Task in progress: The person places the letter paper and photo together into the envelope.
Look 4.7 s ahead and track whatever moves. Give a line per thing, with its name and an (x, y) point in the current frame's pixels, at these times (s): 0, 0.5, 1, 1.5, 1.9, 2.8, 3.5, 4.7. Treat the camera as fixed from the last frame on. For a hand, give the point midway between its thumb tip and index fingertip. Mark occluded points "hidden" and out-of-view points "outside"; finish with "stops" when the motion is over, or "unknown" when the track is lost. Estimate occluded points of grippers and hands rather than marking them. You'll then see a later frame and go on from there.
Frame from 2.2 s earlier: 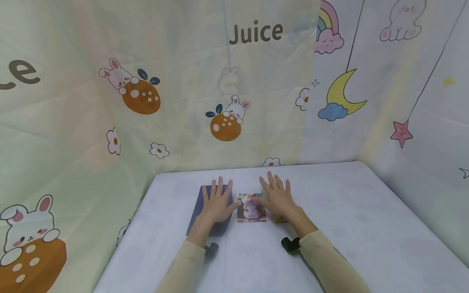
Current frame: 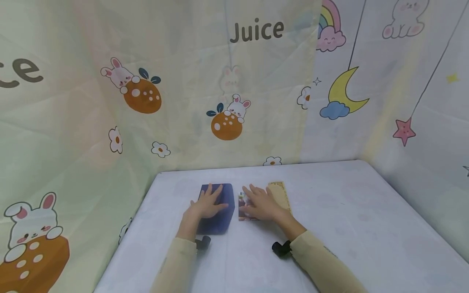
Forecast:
right hand: (243, 199) (236, 204) (230, 211) (228, 218) unknown

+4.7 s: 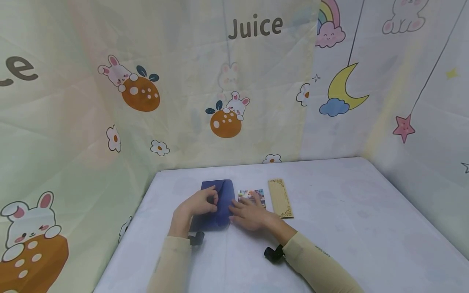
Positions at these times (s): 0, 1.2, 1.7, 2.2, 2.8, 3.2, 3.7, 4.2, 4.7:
right hand: (230, 213) (231, 212) (232, 211) (234, 208) (244, 199) (248, 200) stops

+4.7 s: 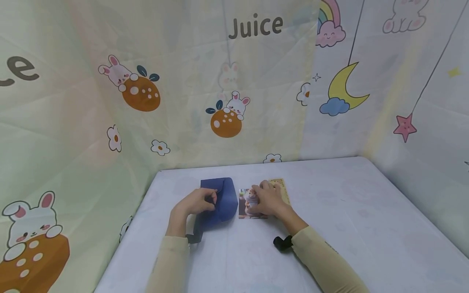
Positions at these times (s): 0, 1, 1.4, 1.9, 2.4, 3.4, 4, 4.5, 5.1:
colorful square photo: (252, 203) (251, 202) (250, 200) (250, 187) (245, 182) (240, 194) (237, 197) (238, 196) (234, 198)
right hand: (251, 200) (253, 199) (253, 201) (253, 186) (251, 182) (245, 191) (244, 194) (246, 191) (242, 195)

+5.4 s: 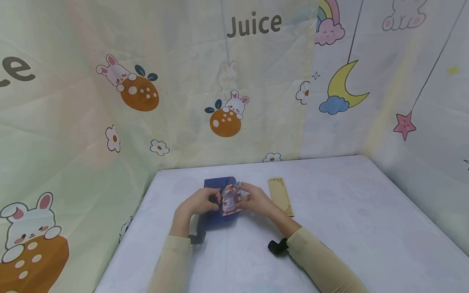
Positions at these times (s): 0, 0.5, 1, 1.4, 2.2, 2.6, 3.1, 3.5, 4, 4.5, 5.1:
colorful square photo: (232, 199) (228, 202) (228, 202) (227, 203) stops
right hand: (239, 197) (234, 202) (233, 203) (232, 202) (226, 207) (226, 209) (228, 209) (231, 203) (242, 190) (253, 182) (269, 181)

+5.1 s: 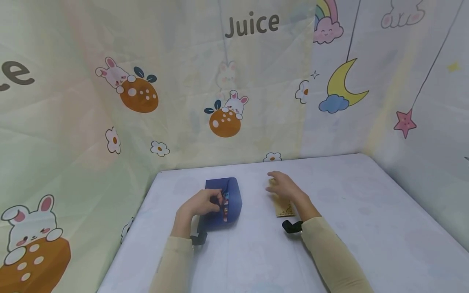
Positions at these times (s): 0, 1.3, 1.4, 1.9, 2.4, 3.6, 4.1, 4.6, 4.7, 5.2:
folded tan letter paper: (281, 197) (281, 197) (281, 196) (279, 194) (261, 183) (234, 195) (231, 198) stops
right hand: (269, 181) (275, 186) (274, 186) (274, 186) (266, 177) (237, 191) (233, 194) stops

